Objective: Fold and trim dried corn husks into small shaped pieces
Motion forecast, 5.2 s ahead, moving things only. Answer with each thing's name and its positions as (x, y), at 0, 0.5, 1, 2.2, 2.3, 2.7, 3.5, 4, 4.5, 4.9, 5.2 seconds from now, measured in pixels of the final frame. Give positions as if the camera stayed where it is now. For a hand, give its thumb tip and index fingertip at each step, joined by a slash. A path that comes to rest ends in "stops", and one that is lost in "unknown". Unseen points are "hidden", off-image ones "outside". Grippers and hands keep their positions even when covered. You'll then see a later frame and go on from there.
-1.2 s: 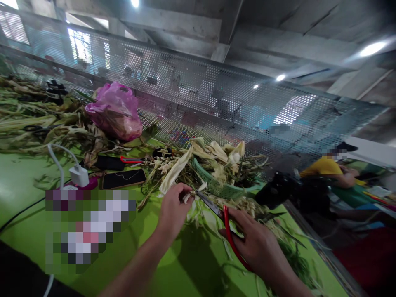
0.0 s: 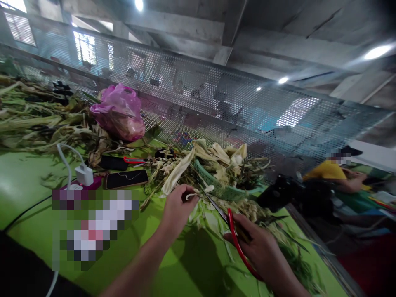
red-handled scissors: (230, 222) (230, 224) (227, 224) (239, 224) (234, 230) (225, 238) stops
small folded corn husk piece: (196, 193) (194, 192) (193, 192) (191, 188) (192, 188) (196, 192) (201, 195) (204, 197) (203, 196) (206, 197) (209, 194)
left hand: (198, 196)/(197, 193) (198, 191)/(198, 194) (195, 192)/(197, 195) (193, 189)/(195, 192) (192, 187)/(194, 190) (200, 195)/(198, 190) (203, 198)/(198, 194) (207, 199)/(202, 201) (206, 199)/(203, 196) (202, 198)/(204, 192) (208, 201)/(209, 198)
right hand: (225, 231)/(226, 217) (224, 233)/(221, 218) (225, 239)/(223, 217) (231, 232)/(229, 216) (233, 236)/(228, 219) (218, 204)/(211, 199) (205, 196)/(205, 198) (210, 194)/(210, 199) (209, 193)/(206, 196) (210, 198)/(210, 196) (213, 195)/(212, 195)

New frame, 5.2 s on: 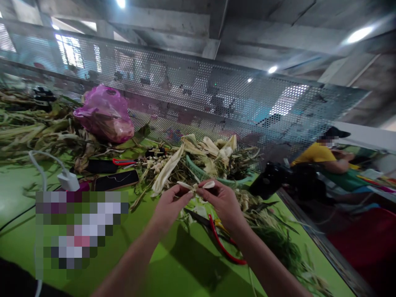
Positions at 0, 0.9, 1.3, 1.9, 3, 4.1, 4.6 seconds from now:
red-handled scissors: (214, 229) (214, 229) (214, 229) (214, 229) (214, 229) (216, 230) (228, 221)
small folded corn husk piece: (195, 188) (192, 190) (193, 189) (191, 188) (189, 189) (176, 186) (175, 185)
left hand: (193, 194)/(195, 192) (193, 196)/(194, 194) (194, 192)/(193, 192) (190, 190)/(191, 188) (192, 192)/(191, 190) (181, 184)/(181, 186) (181, 183)/(179, 187)
right hand: (198, 189)/(198, 188) (195, 192)/(197, 195) (197, 190)/(195, 193) (195, 189)/(195, 192) (195, 191)/(196, 194) (238, 245)/(221, 225) (242, 241)/(225, 219)

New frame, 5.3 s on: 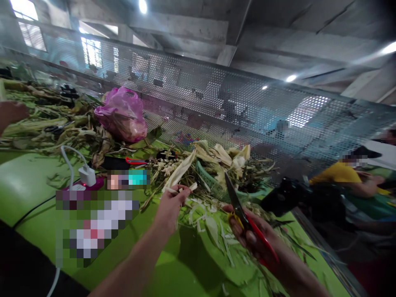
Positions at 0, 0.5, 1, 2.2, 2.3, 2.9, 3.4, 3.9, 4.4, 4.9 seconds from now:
red-handled scissors: (243, 219) (226, 228) (225, 229) (221, 202) (224, 203) (229, 201) (230, 201) (233, 203) (237, 204) (226, 209)
small folded corn husk piece: (185, 190) (191, 194) (193, 201) (199, 203) (203, 206) (207, 205) (195, 208) (196, 201) (195, 182) (203, 202)
left hand: (191, 190)/(190, 192) (196, 196)/(195, 197) (203, 201)/(201, 204) (205, 213)/(202, 199) (206, 212)/(201, 198) (204, 204)/(200, 188) (191, 216)/(196, 218) (189, 197)/(194, 196) (193, 191)/(184, 174) (207, 204)/(205, 203)
right hand: (245, 234)/(227, 207) (220, 248)/(217, 219) (219, 239)/(216, 224) (208, 209)/(210, 195) (211, 209)/(212, 196) (215, 207)/(216, 194) (218, 209)/(219, 196) (220, 206)/(220, 193) (219, 208)/(224, 194) (211, 210)/(217, 198)

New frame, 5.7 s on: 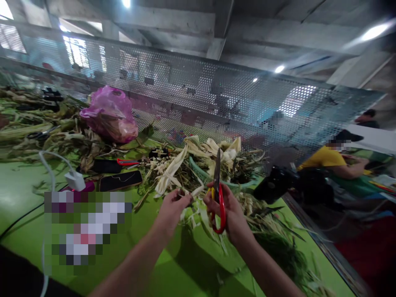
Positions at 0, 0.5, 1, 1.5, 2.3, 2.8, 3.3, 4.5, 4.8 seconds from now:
red-handled scissors: (217, 192) (200, 210) (201, 210) (201, 209) (215, 199) (221, 199) (223, 192) (211, 220) (211, 220)
small folded corn husk piece: (193, 194) (177, 181) (180, 184) (180, 183) (184, 198) (197, 201) (184, 189) stops
left hand: (194, 195)/(192, 196) (180, 183)/(179, 183) (183, 187)/(183, 188) (183, 186)/(183, 187) (192, 203)/(186, 200) (200, 206)/(199, 206) (185, 188)/(185, 189) (185, 191)/(182, 194) (186, 190)/(182, 193)
right hand: (205, 200)/(210, 187) (194, 219)/(190, 195) (195, 215)/(190, 200) (196, 213)/(193, 207) (203, 202)/(206, 191) (207, 201)/(212, 191) (210, 200)/(214, 185) (198, 221)/(193, 212) (196, 223)/(196, 218)

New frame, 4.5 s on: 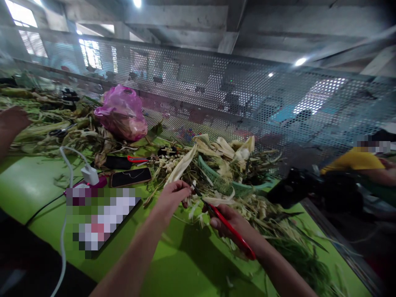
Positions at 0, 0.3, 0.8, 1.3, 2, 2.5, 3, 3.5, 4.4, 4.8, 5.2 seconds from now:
red-handled scissors: (222, 221) (221, 221) (212, 222) (214, 226) stops
small folded corn husk piece: (192, 187) (192, 188) (185, 181) (196, 190) (197, 185) (193, 185) (195, 191) (195, 191) (207, 178) (208, 183) (206, 185)
left hand: (194, 189)/(191, 193) (195, 189)/(191, 192) (186, 181)/(186, 180) (200, 193)/(195, 189) (198, 187)/(194, 186) (194, 184)/(191, 182) (199, 190)/(197, 189) (200, 197)/(194, 186) (218, 187)/(209, 176) (217, 194)/(209, 184) (213, 197)/(209, 186)
right hand: (208, 221)/(203, 211) (206, 223)/(205, 218) (219, 227)/(209, 215) (199, 188)/(201, 193) (209, 188)/(208, 186) (210, 203)/(210, 208) (213, 215)/(212, 219) (208, 213)/(208, 215) (217, 199)/(217, 200) (221, 200)/(222, 205) (225, 199)/(225, 205)

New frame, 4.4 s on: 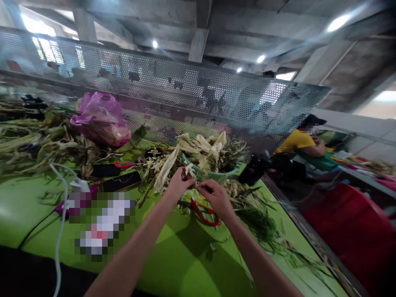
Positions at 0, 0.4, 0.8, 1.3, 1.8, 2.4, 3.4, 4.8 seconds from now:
small folded corn husk piece: (190, 173) (191, 176) (190, 179) (190, 181) (192, 185) (192, 185) (194, 188) (189, 182)
left hand: (198, 178)/(191, 171) (198, 185)/(192, 177) (196, 187)/(192, 179) (197, 185)/(195, 184) (197, 186)/(196, 189) (197, 186)/(196, 187) (202, 192)/(202, 193) (196, 183)/(193, 182)
right hand: (199, 188)/(199, 189) (202, 188)/(203, 192) (205, 187)/(205, 192) (201, 192)/(201, 193) (200, 195)/(199, 194) (199, 196)/(198, 191) (201, 193)/(201, 194) (196, 196)/(196, 197)

